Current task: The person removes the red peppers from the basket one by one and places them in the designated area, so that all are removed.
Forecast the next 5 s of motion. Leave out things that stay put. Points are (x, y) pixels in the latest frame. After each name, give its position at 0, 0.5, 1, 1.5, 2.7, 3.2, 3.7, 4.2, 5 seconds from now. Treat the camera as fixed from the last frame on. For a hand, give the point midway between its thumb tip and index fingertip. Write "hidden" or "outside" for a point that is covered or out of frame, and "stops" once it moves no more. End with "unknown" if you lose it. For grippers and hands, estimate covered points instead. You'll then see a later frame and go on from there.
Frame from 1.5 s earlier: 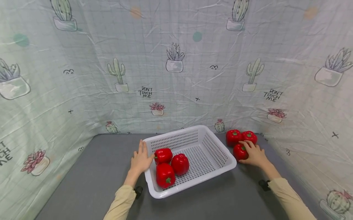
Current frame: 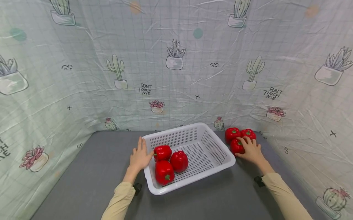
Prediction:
right hand: (237, 147) (235, 143) (223, 137) (202, 134) (169, 145) (163, 149) (161, 152) stops

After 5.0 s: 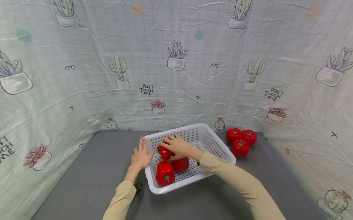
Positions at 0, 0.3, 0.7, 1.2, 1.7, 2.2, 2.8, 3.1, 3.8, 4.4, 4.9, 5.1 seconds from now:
red bell pepper: (166, 151) (170, 148) (176, 147) (183, 145) (196, 147) (208, 150) (223, 151) (231, 152) (252, 154) (266, 151) (270, 150) (270, 150)
right hand: (163, 153) (168, 149) (174, 148) (181, 148) (195, 150) (207, 152) (221, 153) (230, 154) (251, 154) (267, 151) (271, 150) (271, 151)

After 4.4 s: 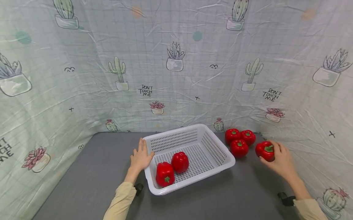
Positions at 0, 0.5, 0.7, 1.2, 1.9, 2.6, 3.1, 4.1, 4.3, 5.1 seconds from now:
red bell pepper: (265, 151) (269, 150) (269, 150) (260, 149) (256, 150) stops
right hand: (266, 151) (270, 150) (270, 151) (260, 149) (256, 150) (256, 151) (255, 152) (239, 143) (230, 146) (197, 156)

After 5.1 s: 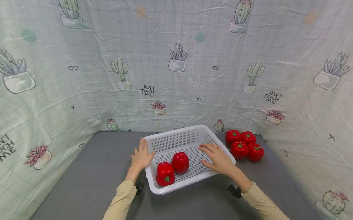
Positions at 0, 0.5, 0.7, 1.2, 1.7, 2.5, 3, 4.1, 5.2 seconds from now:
red bell pepper: (180, 162) (180, 162) (180, 162) (180, 162) (181, 163) (186, 161) (189, 157) (204, 153) (232, 153)
right hand: (198, 156) (186, 158) (183, 159) (178, 160) (179, 165) (182, 163) (186, 159) (200, 154) (230, 154)

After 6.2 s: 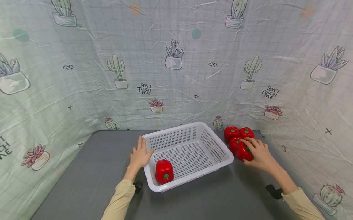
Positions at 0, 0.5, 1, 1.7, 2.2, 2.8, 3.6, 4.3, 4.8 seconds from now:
red bell pepper: (245, 152) (244, 156) (243, 158) stops
right hand: (242, 152) (241, 157) (239, 161) (240, 163) (240, 162) (240, 160) (232, 153) (209, 159) (188, 163)

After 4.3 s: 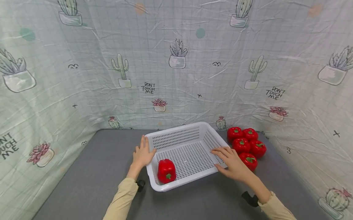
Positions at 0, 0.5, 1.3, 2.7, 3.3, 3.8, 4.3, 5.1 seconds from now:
red bell pepper: (167, 171) (167, 171) (167, 171) (169, 171) (174, 166) (180, 161) (189, 159) (218, 156)
right hand: (212, 160) (190, 163) (171, 169) (168, 171) (172, 168) (178, 163) (188, 161) (217, 158)

